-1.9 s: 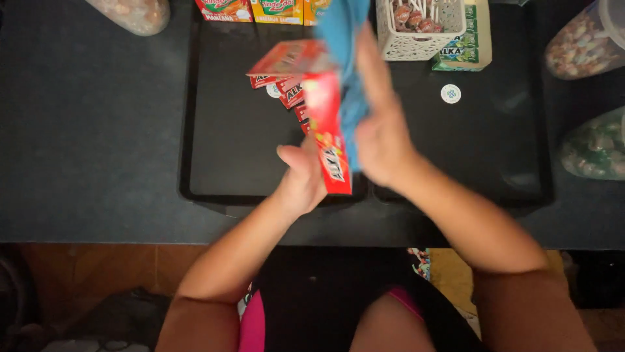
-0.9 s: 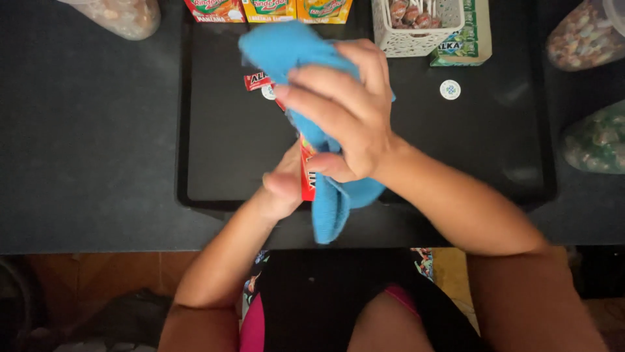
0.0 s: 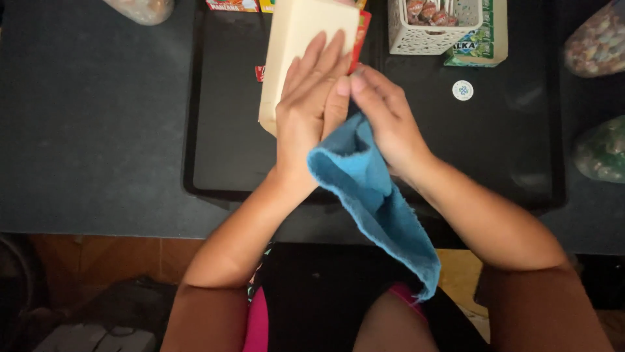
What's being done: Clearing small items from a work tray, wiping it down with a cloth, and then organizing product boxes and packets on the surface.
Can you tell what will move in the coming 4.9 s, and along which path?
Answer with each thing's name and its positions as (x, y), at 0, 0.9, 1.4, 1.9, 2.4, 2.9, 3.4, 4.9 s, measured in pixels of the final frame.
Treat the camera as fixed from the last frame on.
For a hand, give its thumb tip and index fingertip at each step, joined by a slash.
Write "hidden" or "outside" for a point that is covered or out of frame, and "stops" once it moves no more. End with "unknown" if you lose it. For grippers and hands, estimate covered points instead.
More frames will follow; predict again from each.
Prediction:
red ALKA display box: (311, 54) (297, 85) (307, 67) (285, 105) (324, 98) (319, 78) (392, 67) (351, 87)
blue cloth: (376, 196) (387, 153) (300, 126) (301, 105) (345, 175) (451, 125) (481, 106) (505, 115)
red ALKA candy packet: hidden hidden hidden hidden hidden hidden (300, 40) (301, 26)
red ALKA candy packet: (261, 73) (261, 73) (261, 73) (261, 73) (261, 73) (269, 68) (275, 64) (248, 55)
left hand: (340, 85)/(353, 54) (264, 68)/(314, 55) (263, 72)/(312, 70) (260, 94)/(266, 40) (310, 106)/(285, 20) (273, 57)/(320, 55) (357, 108)/(360, 73) (276, 87)/(298, 65)
right hand: (349, 82)/(337, 83) (391, 46)/(419, 33) (316, 150)/(297, 116) (304, 119)/(290, 76) (341, 167)/(329, 154) (438, 148)/(443, 101) (398, 155)/(400, 136) (569, 98)/(572, 85)

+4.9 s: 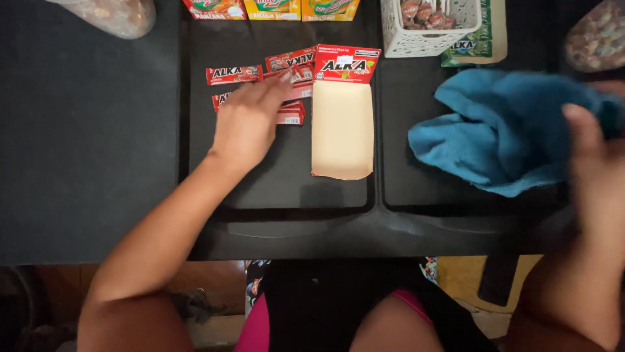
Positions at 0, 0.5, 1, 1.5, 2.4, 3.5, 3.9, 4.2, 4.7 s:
blue cloth: (508, 129) (445, 144) (415, 141) (420, 149) (454, 144) (446, 146) (447, 143) (446, 140) (423, 137)
red ALKA candy packet: hidden (418, 149) (407, 160) (401, 159) (340, 96) (340, 107) stops
red ALKA candy packet: (298, 91) (298, 91) (298, 91) (298, 91) (298, 91) hidden hidden hidden (395, 146)
left hand: (267, 105)/(289, 83) (403, 165)/(396, 145) (396, 157)/(400, 155) (389, 136)/(388, 142) (345, 139)/(350, 111) (295, 101)/(290, 90) (285, 93)/(293, 102) (281, 87)/(295, 83) (396, 146)/(400, 136)
right hand: (573, 110)/(575, 94) (413, 169)/(427, 167) (399, 171)/(401, 171) (417, 172)/(415, 171) (410, 178)/(410, 157) (406, 177)/(406, 157) (444, 156)/(444, 159) (433, 154)/(434, 150) (384, 170)/(389, 164)

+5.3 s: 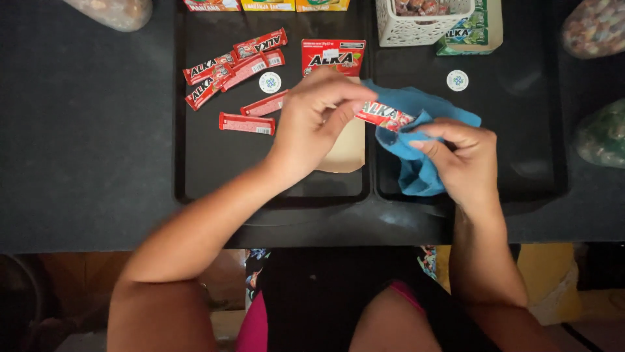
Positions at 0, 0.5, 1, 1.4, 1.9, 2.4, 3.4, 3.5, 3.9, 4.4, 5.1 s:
blue cloth: (422, 132) (425, 131) (428, 121) (424, 118) (425, 119) (425, 121) (430, 118) (430, 116) (426, 128) (434, 118) (441, 114)
red ALKA candy packet: (383, 115) (335, 113) (339, 106) (333, 108) stops
red ALKA candy packet: (246, 123) (246, 123) (246, 123) (246, 123) (273, 120) (316, 114) (396, 162) (395, 163) (346, 122) (378, 157) (330, 123)
left hand: (364, 102)/(372, 89) (325, 121)/(325, 103) (326, 112)/(328, 109) (316, 101)/(323, 96) (258, 114)/(261, 118) (312, 128)/(320, 99) (377, 153)/(380, 176) (371, 155)/(375, 175) (316, 134)/(326, 135) (370, 147)/(366, 169) (312, 127)/(303, 129)
right hand: (406, 142)/(409, 137) (449, 120)/(454, 115) (419, 129)/(422, 123) (417, 131)/(418, 123) (433, 129)/(433, 134) (428, 131)/(431, 134) (383, 175)/(403, 162) (384, 178)/(409, 166) (436, 134)/(437, 136) (391, 154)/(380, 129) (408, 137)/(407, 131)

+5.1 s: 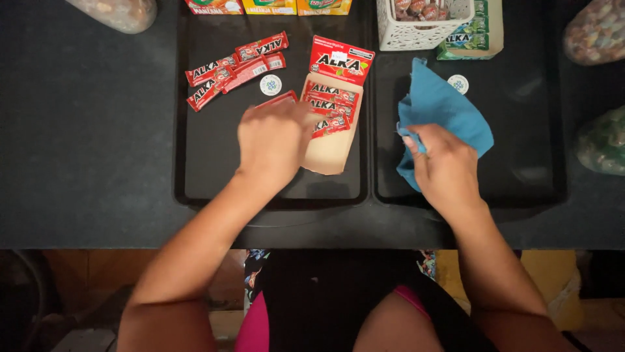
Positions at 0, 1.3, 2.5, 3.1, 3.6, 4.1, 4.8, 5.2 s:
blue cloth: (439, 117) (419, 126) (414, 118) (416, 128) (416, 128) (414, 127) (413, 128) (406, 119)
red ALKA candy packet: (278, 100) (276, 102) (404, 162) (391, 149) (338, 144) (329, 140) stops
red ALKA candy packet: (245, 74) (245, 74) (245, 74) (245, 74) (245, 74) (245, 74) (263, 60) (302, 93)
left hand: (311, 128)/(302, 130) (273, 116)/(262, 101) (399, 173)/(389, 181) (400, 148)/(403, 143) (329, 139)/(329, 135) (325, 164)/(319, 165) (259, 78)/(260, 72) (354, 155)/(373, 153)
right hand: (407, 140)/(406, 134) (431, 131)/(444, 126) (429, 140)/(433, 131) (392, 167)/(385, 166) (418, 146)/(418, 142) (413, 148)/(412, 143) (425, 148)/(428, 140) (367, 171)/(368, 163)

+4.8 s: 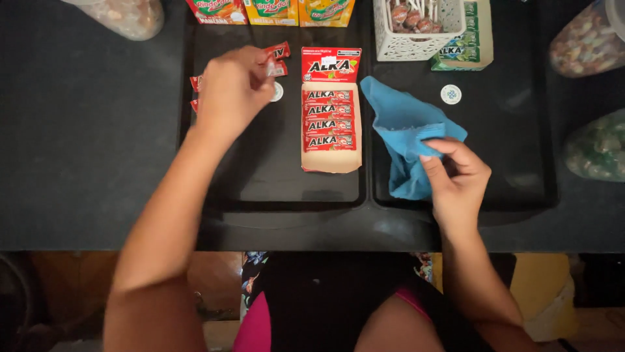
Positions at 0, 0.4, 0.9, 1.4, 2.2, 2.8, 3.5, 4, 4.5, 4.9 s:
blue cloth: (410, 132) (404, 123) (404, 140) (410, 148) (407, 142) (407, 143) (410, 126) (403, 145) (406, 154) (417, 149)
red ALKA candy packet: (268, 66) (303, 95) (375, 153) (358, 140) (337, 157) stops
red ALKA candy packet: (275, 52) (275, 52) (275, 52) (275, 52) (275, 52) (284, 53) (322, 96) (371, 151) (372, 137) (335, 95)
left hand: (263, 84)/(264, 78) (354, 157)/(373, 156) (365, 147)/(361, 138) (341, 153)/(342, 133) (316, 151)/(329, 149) (274, 56)/(278, 44) (377, 147)/(384, 152) (368, 151)/(368, 155) (359, 145)/(367, 130) (325, 98)/(318, 88)
right hand: (422, 152)/(425, 144) (367, 172)/(368, 164) (382, 174)/(376, 174) (410, 158)/(407, 154) (406, 146)/(406, 139) (432, 149)/(436, 144) (380, 169)/(384, 160) (382, 179)/(382, 174) (404, 167)/(407, 160) (433, 145)/(438, 141)

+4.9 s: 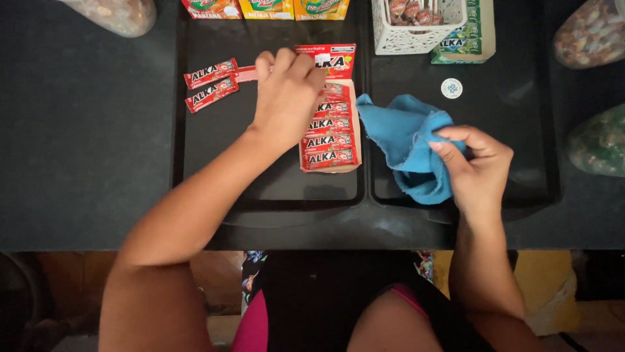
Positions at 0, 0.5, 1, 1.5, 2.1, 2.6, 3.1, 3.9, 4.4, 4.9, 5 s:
blue cloth: (415, 145) (407, 141) (409, 138) (401, 134) (410, 127) (404, 122) (418, 136) (465, 148) (436, 136) stops
red ALKA candy packet: (247, 73) (247, 73) (277, 65) (360, 143) (365, 151) (365, 139) (349, 131) (328, 119) (338, 107) stops
left hand: (321, 93)/(314, 83) (294, 94)/(310, 84) (260, 77)/(263, 60) (360, 150)/(364, 135) (350, 157)/(343, 138) (354, 142)/(350, 143) (377, 141)/(376, 157) (300, 101)/(293, 119) (327, 129)/(321, 115) (330, 114)/(320, 111) (329, 113)/(319, 112)
right hand: (431, 141)/(436, 136) (422, 140)/(426, 137) (433, 139)/(440, 134) (420, 145)/(426, 138) (436, 120)/(442, 123) (393, 150)/(401, 152) (383, 176)/(374, 177) (508, 121)/(520, 122) (410, 152)/(409, 143) (407, 152)/(405, 146) (406, 154)/(404, 147)

